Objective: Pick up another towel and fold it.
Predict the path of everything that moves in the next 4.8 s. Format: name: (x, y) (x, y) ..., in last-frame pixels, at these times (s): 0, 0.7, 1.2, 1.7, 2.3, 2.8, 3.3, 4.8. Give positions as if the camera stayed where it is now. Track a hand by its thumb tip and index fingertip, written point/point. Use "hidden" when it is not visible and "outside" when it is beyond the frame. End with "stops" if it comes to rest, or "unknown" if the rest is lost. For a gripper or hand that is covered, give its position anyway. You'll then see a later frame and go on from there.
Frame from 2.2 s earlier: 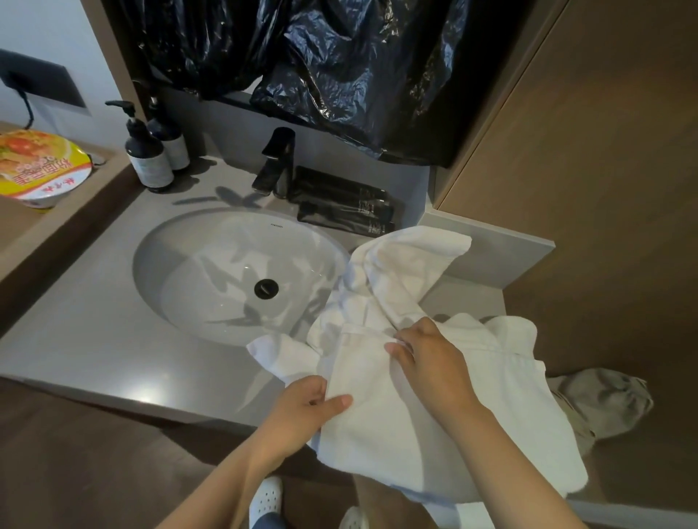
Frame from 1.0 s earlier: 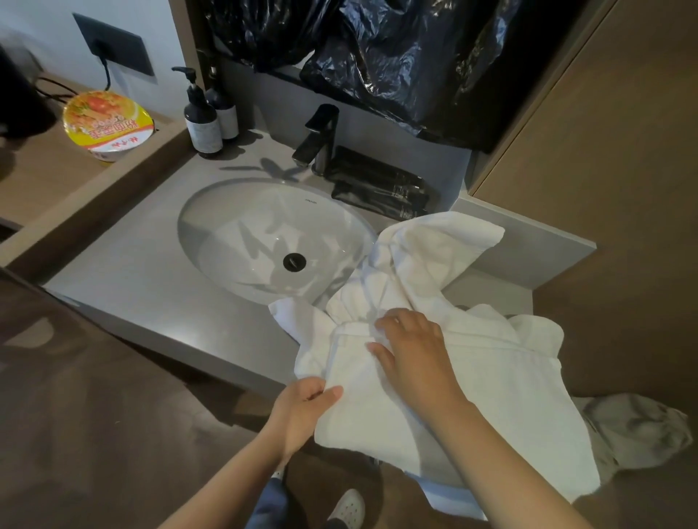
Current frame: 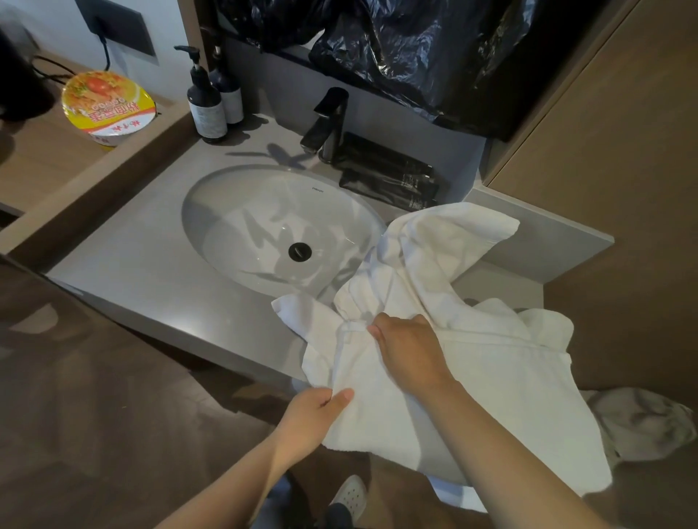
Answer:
folded white towel: (464, 409) (482, 415) (465, 413) (478, 408) (539, 425) (528, 416) (540, 407) outside
left hand: (348, 386)/(348, 400) (350, 384)/(327, 380) (351, 382)/(349, 392) (396, 352)/(370, 371) (500, 319)/(493, 328) (518, 325)/(508, 330) (538, 349)/(564, 311) outside
right hand: (376, 321)/(386, 339) (409, 368)/(410, 349) (430, 369)/(435, 342) (452, 361)/(448, 332) (602, 393)/(570, 356) (540, 375)/(552, 354) (566, 378)/(562, 371) unknown

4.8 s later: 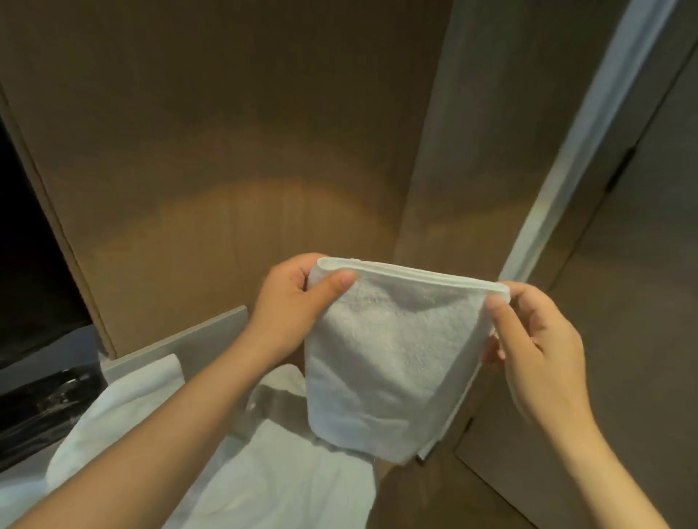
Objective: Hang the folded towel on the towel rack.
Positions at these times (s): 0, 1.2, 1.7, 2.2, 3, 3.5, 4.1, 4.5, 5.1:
folded white towel: (393, 354) (618, 220) (544, 160) (539, 146) outside outside outside outside outside
left hand: (352, 273)/(351, 280) (586, 150)/(571, 166) (534, 92)/(526, 100) (546, 69)/(536, 75) outside outside outside outside outside
right hand: (495, 292)/(478, 301) outside/(697, 155) (597, 102)/(589, 103) (562, 77)/(554, 75) outside outside outside outside outside

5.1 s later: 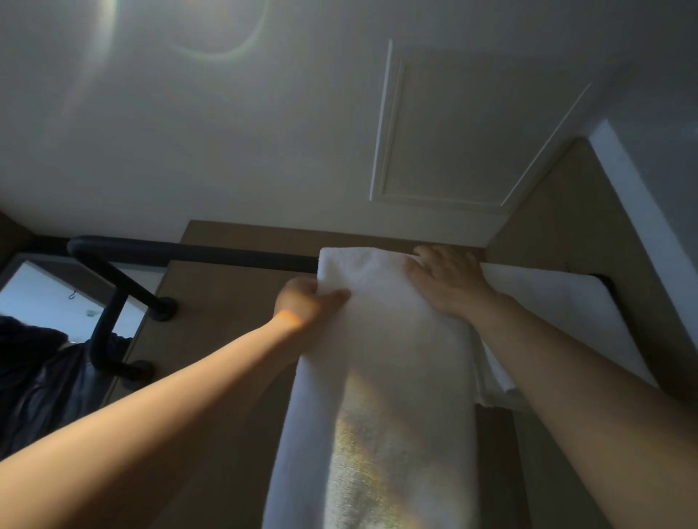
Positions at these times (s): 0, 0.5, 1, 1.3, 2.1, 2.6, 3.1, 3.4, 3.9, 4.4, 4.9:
folded white towel: (382, 387) (386, 392) (380, 344) (384, 347) (389, 341) (396, 307) (390, 322) (390, 326) (392, 314) (389, 316) (387, 318)
left hand: (344, 287)/(342, 302) (346, 284)/(339, 300) (346, 237)/(320, 235) (340, 234)/(328, 246) (345, 274)/(330, 291) (356, 242)/(333, 251) (350, 252)/(314, 254) (353, 275)/(335, 293) (352, 292)/(354, 315) (353, 307)/(343, 326) (351, 324)/(340, 329)
right hand: (405, 258)/(416, 253) (452, 301)/(450, 321) (449, 254)/(445, 248) (433, 247)/(441, 260) (450, 293)/(452, 320) (457, 251)/(465, 257) (450, 278)/(462, 261) (448, 302)/(453, 324) (453, 279)/(454, 297) (431, 323)/(436, 341) (438, 349)/(437, 366)

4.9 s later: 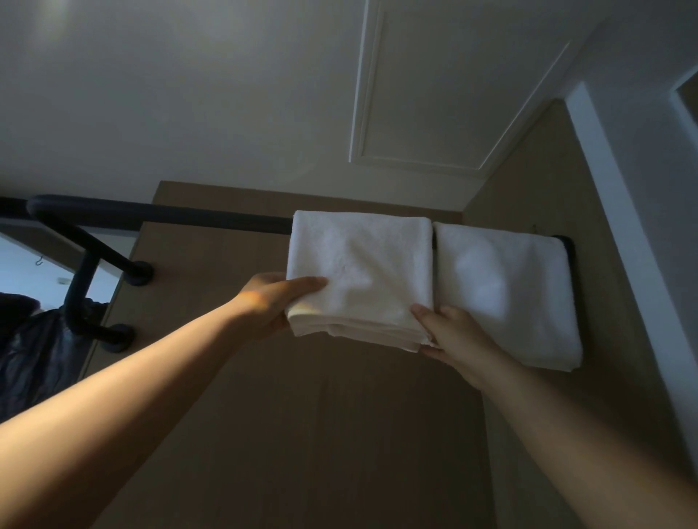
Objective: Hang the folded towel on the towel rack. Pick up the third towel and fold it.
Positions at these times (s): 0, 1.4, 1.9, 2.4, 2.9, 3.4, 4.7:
folded white towel: (362, 277) (354, 283) (368, 285) (369, 285) (370, 281) (369, 294) hidden
left hand: (327, 283)/(318, 289) (323, 259)/(312, 271) (336, 259)/(325, 271) (339, 282)/(325, 290) (336, 315)/(325, 317) outside unknown
right hand: (411, 306)/(410, 322) (345, 230)/(364, 222) (359, 229)/(378, 223) (378, 253)/(403, 213) (381, 358)/(388, 321) outside unknown

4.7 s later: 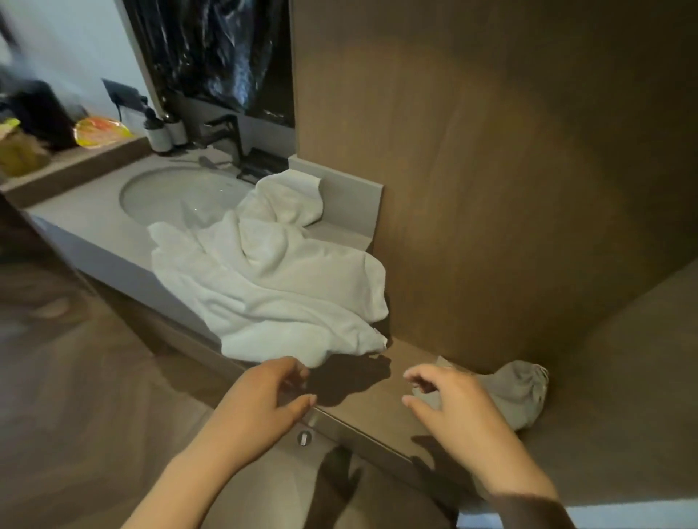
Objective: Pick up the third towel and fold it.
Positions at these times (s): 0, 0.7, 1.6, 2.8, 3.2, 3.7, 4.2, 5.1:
crumpled white towel: (273, 322) (273, 322) (273, 322) (248, 319) (240, 317) (254, 321) (244, 305) (308, 208)
left hand: (315, 398)/(311, 379) (205, 308)/(209, 299) (207, 254)/(213, 250) (204, 239)/(197, 243) (181, 253)/(182, 242) (182, 302)/(197, 285) (180, 255)/(179, 258) (192, 95)/(187, 102)
right hand: (401, 393)/(397, 366) (275, 312)/(280, 304) (257, 266)/(258, 263) (207, 290)/(240, 280) (218, 298)/(239, 289) (215, 326)/(227, 323) (201, 308)/(252, 291) (281, 117)/(271, 126)

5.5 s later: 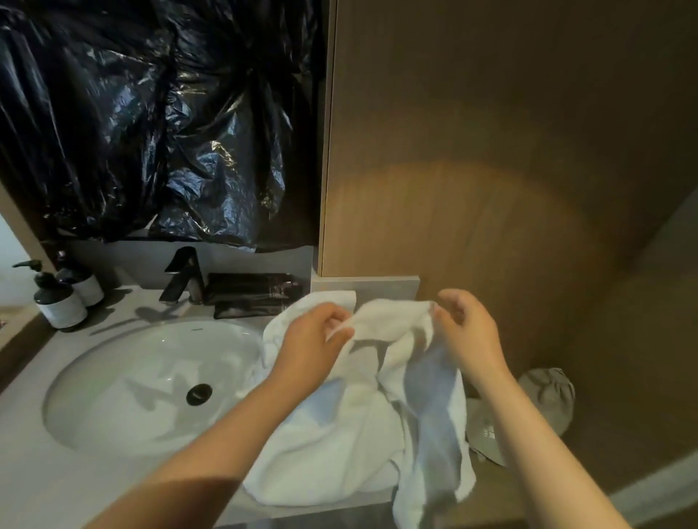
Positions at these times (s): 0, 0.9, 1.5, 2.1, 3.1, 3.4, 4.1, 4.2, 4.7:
crumpled white towel: (420, 371) (382, 376) (383, 390) (378, 397) (355, 359) (346, 318) (371, 344) (371, 344) (350, 334)
left hand: (350, 328)/(349, 323) (267, 431)/(259, 395) (269, 429)/(274, 418) (286, 346)/(286, 358) (227, 235)/(231, 248) (198, 167)/(206, 180) (354, 243)/(357, 248) (343, 234)/(336, 249) (292, 177)/(290, 190)
right hand: (435, 306)/(437, 294) (386, 404)/(380, 394) (384, 413)/(379, 404) (341, 402)/(336, 394) (450, 244)/(431, 254) (420, 191)/(432, 218) (364, 213)/(371, 238) (369, 231)/(374, 243) (437, 265)/(435, 264)

